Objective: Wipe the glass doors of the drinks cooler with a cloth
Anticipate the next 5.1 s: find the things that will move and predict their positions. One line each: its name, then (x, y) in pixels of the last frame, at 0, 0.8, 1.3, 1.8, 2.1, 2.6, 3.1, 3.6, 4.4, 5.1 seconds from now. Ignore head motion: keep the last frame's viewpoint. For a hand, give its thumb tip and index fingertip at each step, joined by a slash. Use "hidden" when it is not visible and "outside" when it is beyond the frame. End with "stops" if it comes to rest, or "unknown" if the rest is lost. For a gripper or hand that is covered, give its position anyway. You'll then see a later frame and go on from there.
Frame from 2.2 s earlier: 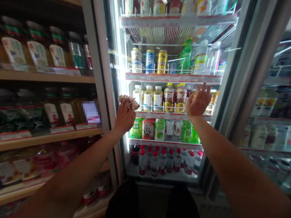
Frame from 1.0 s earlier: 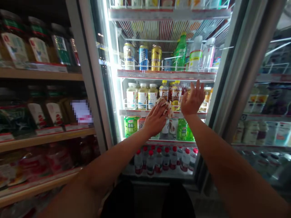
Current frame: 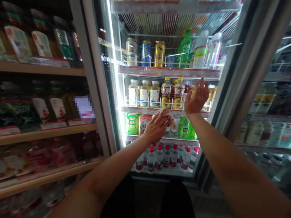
light patterned cleaning cloth: (167, 119) (136, 115) (144, 119) (142, 119) (134, 119) (131, 125) (129, 121) (143, 122) (164, 118) (153, 125)
left hand: (165, 126)/(171, 120) (142, 124)/(142, 115) (148, 129)/(148, 119) (148, 127)/(147, 118) (140, 128)/(139, 120) (137, 133)/(137, 124) (136, 130)/(136, 120) (150, 132)/(149, 121) (137, 129)/(135, 119) (139, 131)/(137, 121)
right hand: (190, 93)/(194, 81) (183, 115)/(188, 104) (183, 118)/(187, 108) stops

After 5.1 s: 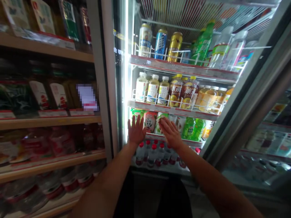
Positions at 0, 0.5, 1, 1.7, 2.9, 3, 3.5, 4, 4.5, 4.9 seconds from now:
light patterned cleaning cloth: (161, 123) (158, 119) (152, 121) (148, 118) (158, 117) (160, 116) (177, 113) (185, 103) (193, 86) (199, 70)
left hand: (145, 127)/(144, 117) (142, 109)/(141, 98) stops
right hand: (164, 131)/(157, 124) (163, 126)/(157, 118) (156, 129)/(149, 121) (154, 125)/(146, 117) (162, 125)/(156, 117) (165, 125)/(159, 116) (176, 123)/(172, 113) (183, 115)/(181, 104) (187, 97)/(187, 83) (193, 83)/(193, 65)

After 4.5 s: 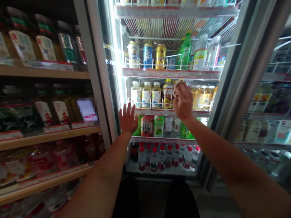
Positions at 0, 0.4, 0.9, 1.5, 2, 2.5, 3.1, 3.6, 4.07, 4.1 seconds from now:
light patterned cleaning cloth: (178, 88) (181, 75) (196, 72) (185, 78) (182, 73) (169, 70) (171, 72) (173, 71) (176, 71) (176, 71)
right hand: (175, 99)/(173, 87) (178, 86)/(175, 72) (189, 83)/(188, 70) (185, 87)/(183, 74) (184, 85)/(178, 74) (171, 84)/(165, 71) (172, 84)/(168, 72) (173, 84)/(170, 73) stops

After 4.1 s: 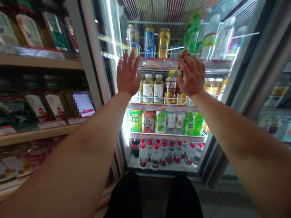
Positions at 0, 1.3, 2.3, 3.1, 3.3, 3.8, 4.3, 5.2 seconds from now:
light patterned cleaning cloth: (182, 58) (181, 59) (175, 62) (175, 63) (173, 65) (178, 55) (173, 56) (173, 58)
right hand: (179, 76)/(176, 61) (180, 75)/(176, 60) (176, 79)/(171, 65) (175, 81)/(169, 67) (175, 81)/(168, 68) (178, 72)/(173, 57) (174, 74)/(168, 60) (174, 75)/(168, 60)

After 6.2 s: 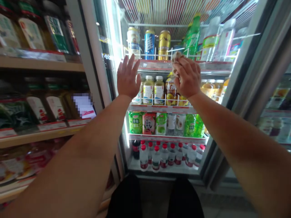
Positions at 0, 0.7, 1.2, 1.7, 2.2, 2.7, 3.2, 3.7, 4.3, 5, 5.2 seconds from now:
light patterned cleaning cloth: (176, 59) (178, 59) (175, 62) (175, 60) (175, 60) (172, 64) (172, 64) (170, 65) (169, 67) (178, 60) (164, 75)
left hand: (142, 76)/(138, 60) (141, 76)/(139, 60) (142, 76)/(138, 61) (141, 76)/(141, 60) (141, 75)/(139, 61) (140, 75)/(139, 61) (140, 76)/(139, 60) (140, 75)/(139, 60) (141, 75)/(139, 61) (141, 81)/(140, 64) (142, 87)/(141, 72)
right hand: (176, 77)/(170, 63) (175, 77)/(171, 63) (175, 78)/(168, 65) (175, 77)/(170, 63) (175, 77)/(170, 62) (173, 80)/(167, 67) (174, 81)/(167, 66) (173, 81)/(166, 67) (172, 82)/(165, 69) (175, 79)/(171, 63) (170, 87)/(162, 74)

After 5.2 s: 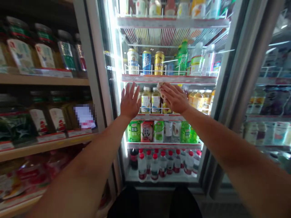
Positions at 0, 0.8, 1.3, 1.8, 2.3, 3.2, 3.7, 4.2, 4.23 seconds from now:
light patterned cleaning cloth: (161, 88) (153, 100) (153, 112) (187, 97) (200, 107) (164, 121) (144, 126) (152, 138) (153, 140)
left hand: (141, 99)/(140, 86) (134, 113)/(132, 101) (134, 113)/(132, 101) (134, 113)/(132, 101) (134, 113)/(132, 101) (134, 126)/(131, 116) (134, 126)/(132, 116) (136, 131)/(133, 121) (136, 133)/(134, 123)
right hand: (166, 98)/(159, 88) (153, 113)/(147, 104) (158, 119)/(151, 113) (186, 110)/(184, 99) (197, 116)/(198, 106) (165, 132)/(160, 123) (145, 137)/(139, 130) (159, 145)/(151, 138) (159, 146)/(151, 140)

